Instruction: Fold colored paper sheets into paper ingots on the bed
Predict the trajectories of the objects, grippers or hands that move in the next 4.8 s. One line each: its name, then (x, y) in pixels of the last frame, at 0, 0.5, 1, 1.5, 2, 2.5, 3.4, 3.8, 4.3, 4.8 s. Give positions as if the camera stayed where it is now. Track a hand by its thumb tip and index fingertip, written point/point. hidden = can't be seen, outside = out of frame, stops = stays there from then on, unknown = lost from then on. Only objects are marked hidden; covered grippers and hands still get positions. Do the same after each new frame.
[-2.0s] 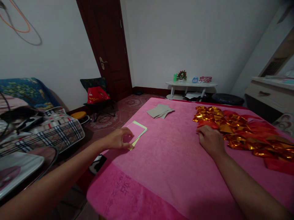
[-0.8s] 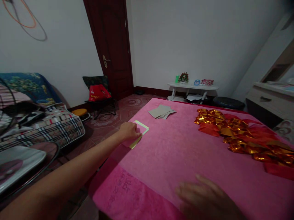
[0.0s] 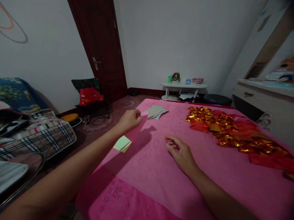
pink paper sheet: (142, 117) (175, 137) (179, 128) (180, 129) (180, 134) (182, 137) stops
left hand: (140, 120)/(141, 119) (171, 129)/(165, 125) (170, 129)/(168, 124) (174, 135)/(169, 140) (175, 136)/(168, 141) (173, 132)/(170, 136) stops
right hand: (167, 144)/(166, 138) (188, 138)/(190, 127) (188, 136)/(185, 140) (189, 133)/(186, 138) (190, 133)/(186, 137) (188, 136)/(193, 142) (193, 134)/(193, 137) stops

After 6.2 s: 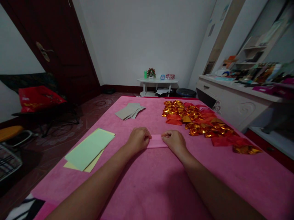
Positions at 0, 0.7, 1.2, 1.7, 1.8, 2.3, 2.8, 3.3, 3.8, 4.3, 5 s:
pink paper sheet: (157, 141) (151, 140) (154, 142) (151, 142) (150, 141) (151, 141) (154, 143) (152, 134) (155, 136) (155, 133) (160, 131)
left hand: (150, 138)/(152, 139) (152, 148)/(152, 139) (151, 148)/(152, 139) (186, 156)/(176, 135) (180, 156)/(171, 135) (157, 161)/(154, 140) (153, 159)/(148, 139) (154, 135)/(153, 130) (155, 137)/(153, 137) (149, 129)/(149, 133) (150, 127)/(150, 132)
right hand: (165, 137)/(162, 136) (143, 144)/(147, 127) (152, 160)/(156, 139) (153, 151)/(150, 137) (159, 157)/(154, 140) (149, 151)/(149, 138) (157, 152)/(161, 135) (155, 141)/(151, 132) (159, 136)/(153, 135) (163, 131)/(161, 134) (168, 127)/(168, 126)

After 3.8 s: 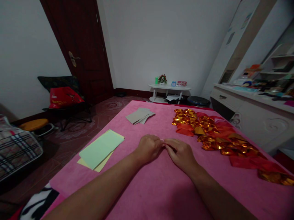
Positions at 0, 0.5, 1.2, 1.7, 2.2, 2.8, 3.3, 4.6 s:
pink paper sheet: (164, 145) (165, 142) (170, 141) (162, 138) (166, 140) (164, 139) (164, 139) (163, 141)
left hand: (165, 146)/(162, 146) (158, 137)/(159, 141) (160, 135)/(160, 140) (154, 130)/(150, 139) (153, 129)/(154, 131) (154, 131)/(153, 136) stops
right hand: (168, 146)/(163, 144) (174, 141)/(171, 144) (179, 137)/(179, 136) (175, 144)/(172, 133) (176, 139)/(180, 147) (176, 139)/(177, 133) (177, 140)/(177, 136) (172, 141)/(174, 141)

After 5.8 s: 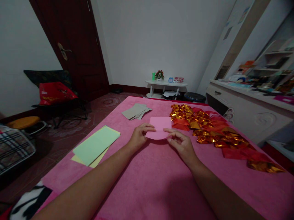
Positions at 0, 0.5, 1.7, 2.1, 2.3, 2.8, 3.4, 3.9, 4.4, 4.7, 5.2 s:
left hand: (154, 135)/(157, 131) (157, 143)/(156, 144) (154, 130)/(153, 135) (157, 133)/(155, 134) (156, 132)/(154, 135) (156, 132)/(154, 137) (154, 131)/(152, 134) (154, 130)/(152, 133) (156, 132)/(153, 127) (156, 134)/(154, 125) (157, 134)/(155, 126)
right hand: (168, 139)/(169, 139) (168, 141)/(164, 142) (164, 136)/(165, 133) (167, 133)/(167, 139) (167, 134)/(167, 137) (168, 133)/(171, 139) (170, 132)/(171, 138) (169, 133)/(172, 139) (168, 133)/(171, 138) (169, 133)/(170, 138) (170, 133)/(170, 133)

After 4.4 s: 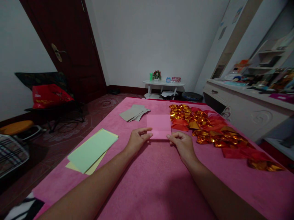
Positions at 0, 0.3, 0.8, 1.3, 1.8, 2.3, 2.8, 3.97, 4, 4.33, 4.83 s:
pink paper sheet: (159, 127) (158, 127) (158, 127) (158, 126) (160, 126) (160, 126) (160, 126) (157, 134) stops
left hand: (154, 134)/(152, 129) (155, 136)/(153, 127) (156, 136)/(154, 128) (155, 134)/(154, 134) (155, 135)/(153, 135) (153, 133)/(153, 135) (152, 133)/(151, 137) (150, 140)/(150, 139) (149, 140)/(150, 138) (151, 139)/(155, 130) (159, 146)/(162, 146)
right hand: (168, 135)/(171, 140) (168, 134)/(169, 139) (169, 134)/(169, 135) (170, 134)/(170, 136) (170, 134)/(171, 136) (171, 133)/(173, 137) (171, 134)/(173, 138) (167, 139)/(170, 141) (167, 139)/(169, 141) (168, 138)/(169, 138) (167, 136)/(163, 130)

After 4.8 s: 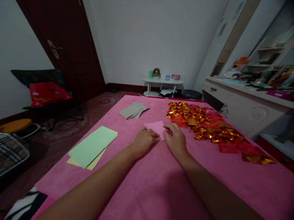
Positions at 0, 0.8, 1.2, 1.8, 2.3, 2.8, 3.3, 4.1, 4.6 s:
pink paper sheet: (156, 130) (157, 131) (162, 120) (160, 125) (163, 120) (164, 121) (150, 112) (156, 121) (160, 129)
left hand: (158, 141)/(161, 142) (148, 141)/(155, 144) (150, 128)/(148, 123) (163, 132)/(161, 136) (155, 127)/(154, 139) (156, 128)/(151, 138) (143, 121)/(141, 131) (160, 128)/(160, 140) (151, 125)/(148, 133)
right hand: (165, 132)/(162, 127) (164, 136)/(168, 124) (171, 128)/(174, 122) unknown

